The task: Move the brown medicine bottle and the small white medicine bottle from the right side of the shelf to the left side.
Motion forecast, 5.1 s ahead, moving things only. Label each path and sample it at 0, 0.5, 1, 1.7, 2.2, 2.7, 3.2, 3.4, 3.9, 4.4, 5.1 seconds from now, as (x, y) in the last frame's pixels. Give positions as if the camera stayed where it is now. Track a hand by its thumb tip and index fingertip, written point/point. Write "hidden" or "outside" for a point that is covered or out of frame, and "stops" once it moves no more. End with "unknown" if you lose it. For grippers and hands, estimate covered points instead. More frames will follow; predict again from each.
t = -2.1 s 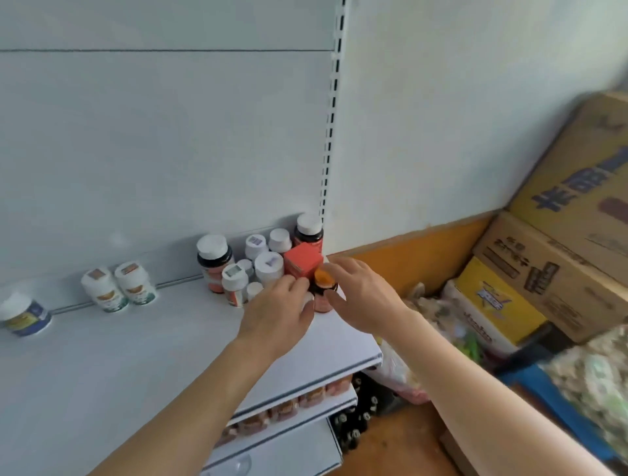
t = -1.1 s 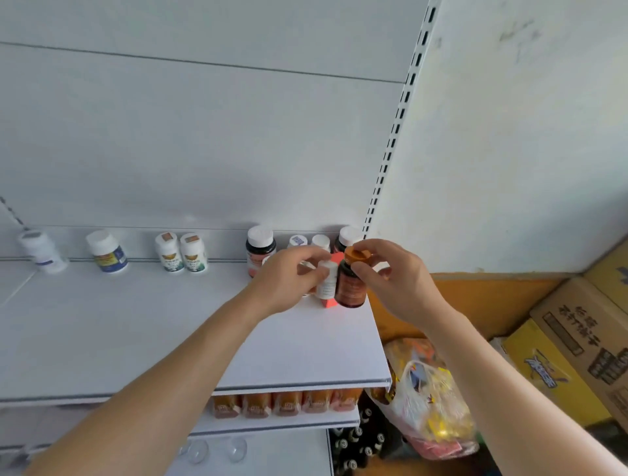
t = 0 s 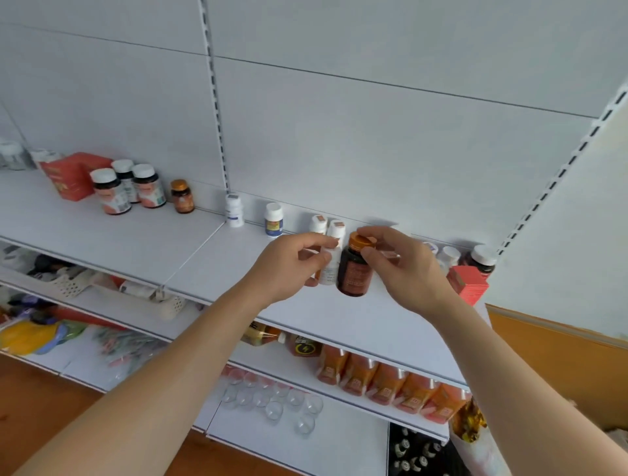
brown bottle with orange cap: (355, 265) (279, 245) (237, 210) (138, 199) (156, 185) (189, 195) (190, 197) (188, 197) (182, 194) stops
small white bottle with yellow label: (328, 267) (257, 246) (217, 216) (110, 201) (134, 188) (152, 187) (150, 181) (148, 179) (126, 165) (8, 164) outside
left hand: (327, 252)/(337, 242) (252, 234)/(259, 224) (213, 205)/(218, 195) (107, 192)/(113, 182) (130, 178)/(138, 172) (149, 180)/(158, 172) (152, 177)/(154, 172) (150, 173)/(156, 168) (127, 158)/(134, 153) (8, 158)/(10, 152) outside
right hand: (367, 248)/(358, 233) (285, 228)/(277, 215) (242, 194)/(231, 184) (129, 188)/(137, 177) (156, 174)/(160, 166) (190, 187)/(195, 184) (196, 197)/(196, 192) (194, 198)/(194, 192) (155, 181)/(164, 166) (39, 172)/(70, 160) outside

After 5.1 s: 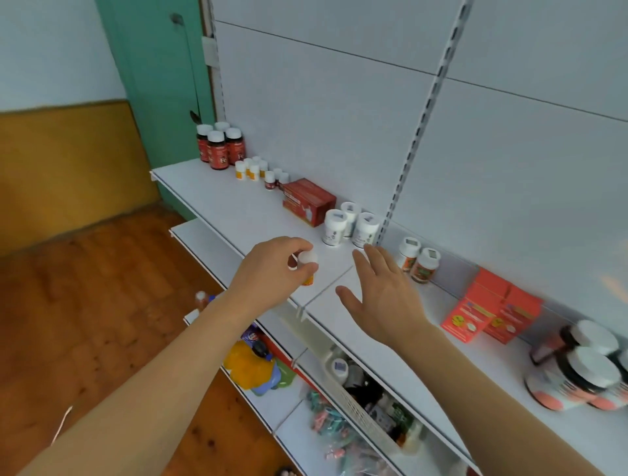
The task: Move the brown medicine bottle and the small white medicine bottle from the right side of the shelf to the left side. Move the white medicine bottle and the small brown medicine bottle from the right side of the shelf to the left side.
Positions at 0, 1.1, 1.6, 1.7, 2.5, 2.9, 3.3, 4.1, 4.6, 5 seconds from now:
small white bottle with yellow label: (307, 267) (235, 164) (247, 167) (248, 169) (242, 171) (242, 171) hidden hidden hidden hidden
left hand: (314, 262)/(311, 244) (235, 161)/(238, 159) (243, 168)/(246, 165) (243, 171)/(246, 168) (261, 163)/(270, 159) (300, 205)/(321, 198) (394, 340)/(431, 326) outside unknown
right hand: (340, 284)/(358, 248) (238, 176)/(256, 166) (246, 175)/(263, 168) (246, 175)/(263, 168) (260, 169)/(286, 168) (297, 221)/(334, 227) (385, 366)/(462, 405) unknown

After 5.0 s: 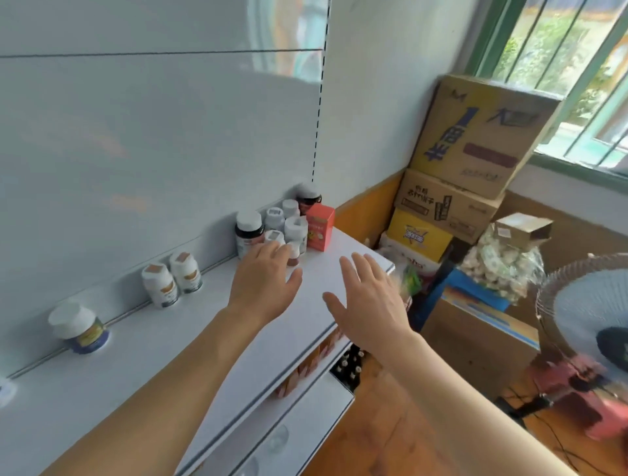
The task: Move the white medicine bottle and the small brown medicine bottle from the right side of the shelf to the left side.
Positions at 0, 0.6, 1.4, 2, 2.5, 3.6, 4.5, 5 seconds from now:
white bottle with green and orange label: (274, 240) (276, 251) (276, 260) (250, 266) (232, 296) outside hidden hidden
small brown bottle with white cap: (292, 253) (293, 252) (294, 253) (275, 255) (259, 278) outside hidden hidden
left hand: (298, 270)/(287, 256) (273, 255)/(275, 234) (277, 240)/(274, 230) (246, 238)/(242, 236) (224, 270)/(223, 260) outside unknown
right hand: (325, 287)/(345, 250) (304, 257)/(294, 243) (297, 241)/(294, 238) (270, 242)/(263, 239) (256, 266)/(246, 262) outside unknown

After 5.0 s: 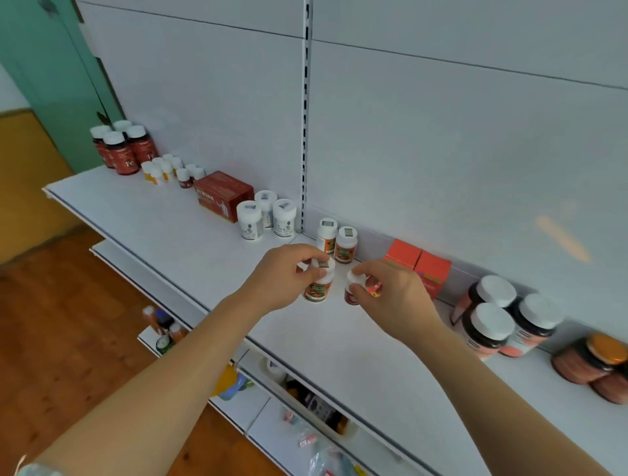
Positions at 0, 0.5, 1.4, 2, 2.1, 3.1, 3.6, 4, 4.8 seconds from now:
white bottle with green and orange label: (319, 280) (318, 254) stops
small brown bottle with white cap: (354, 289) (335, 258) (330, 257) (236, 218) (212, 208) (185, 182) stops
left hand: (322, 268)/(329, 259) (312, 244)/(321, 237) (309, 240)/(318, 235) (216, 200)/(221, 194) (189, 192)/(194, 186) (155, 164)/(162, 158) (157, 165)/(164, 161) (160, 163)/(167, 158) (204, 214)/(224, 194)
right hand: (356, 287)/(354, 274) (336, 257)/(337, 246) (330, 258)/(336, 247) (236, 219)/(237, 209) (213, 209)/(214, 198) (189, 183)/(189, 185) (193, 183)/(192, 181) (188, 181)/(191, 176) (203, 236)/(241, 230)

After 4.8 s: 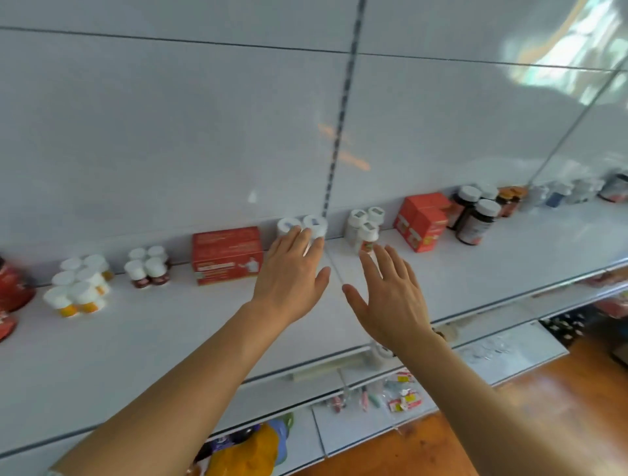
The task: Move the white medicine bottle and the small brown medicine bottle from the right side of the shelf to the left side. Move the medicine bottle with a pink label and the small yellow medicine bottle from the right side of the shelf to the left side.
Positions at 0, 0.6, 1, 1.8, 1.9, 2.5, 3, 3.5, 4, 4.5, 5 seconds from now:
dark bottle with pink label and white cap: (615, 186) (615, 186) (615, 186) (615, 186) (615, 186) (620, 188) (613, 189) (622, 187) outside outside outside
small white bottle with yellow label: hidden hidden hidden (627, 194) (627, 194) (627, 194) (627, 193) (623, 195) outside outside outside
left hand: (327, 266)/(318, 237) (585, 277)/(575, 244) outside outside outside outside outside outside outside outside outside
right hand: (347, 284)/(367, 254) (606, 293)/outside outside outside outside outside outside outside outside outside outside

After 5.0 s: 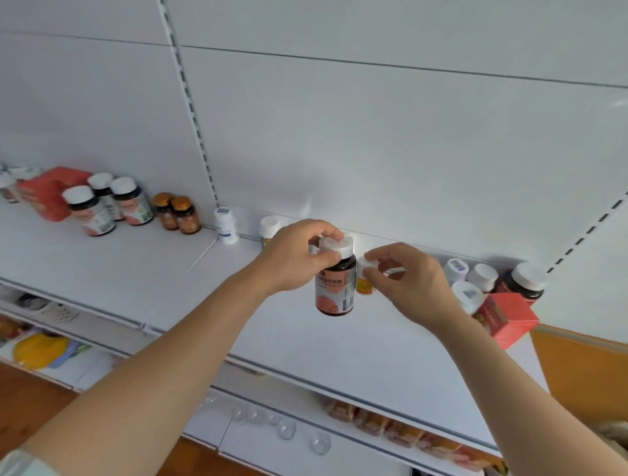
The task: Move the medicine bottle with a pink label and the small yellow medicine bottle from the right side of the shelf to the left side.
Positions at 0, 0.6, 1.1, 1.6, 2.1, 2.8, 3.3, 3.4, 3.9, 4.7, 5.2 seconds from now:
dark bottle with pink label and white cap: (336, 277) (199, 276) (117, 259) (71, 226) (56, 209) (85, 210) (78, 208) (75, 202) (75, 202) hidden hidden
small white bottle with yellow label: (365, 277) (242, 273) (165, 258) (122, 227) (107, 234) (112, 228) (114, 220) (110, 214) (18, 199) outside outside
left hand: (339, 253)/(342, 238) (203, 249)/(205, 229) (118, 234)/(124, 217) (77, 206)/(78, 191) (67, 197)/(76, 182) (94, 205)/(102, 194) (90, 204)/(99, 192) (82, 200)/(90, 188) outside outside outside
right hand: (369, 270)/(367, 260) (233, 271)/(232, 259) (151, 252)/(151, 243) (108, 220)/(106, 210) (96, 228)/(92, 220) (99, 222)/(101, 214) (104, 214)/(103, 206) (98, 209)/(98, 200) (3, 194)/outside outside outside

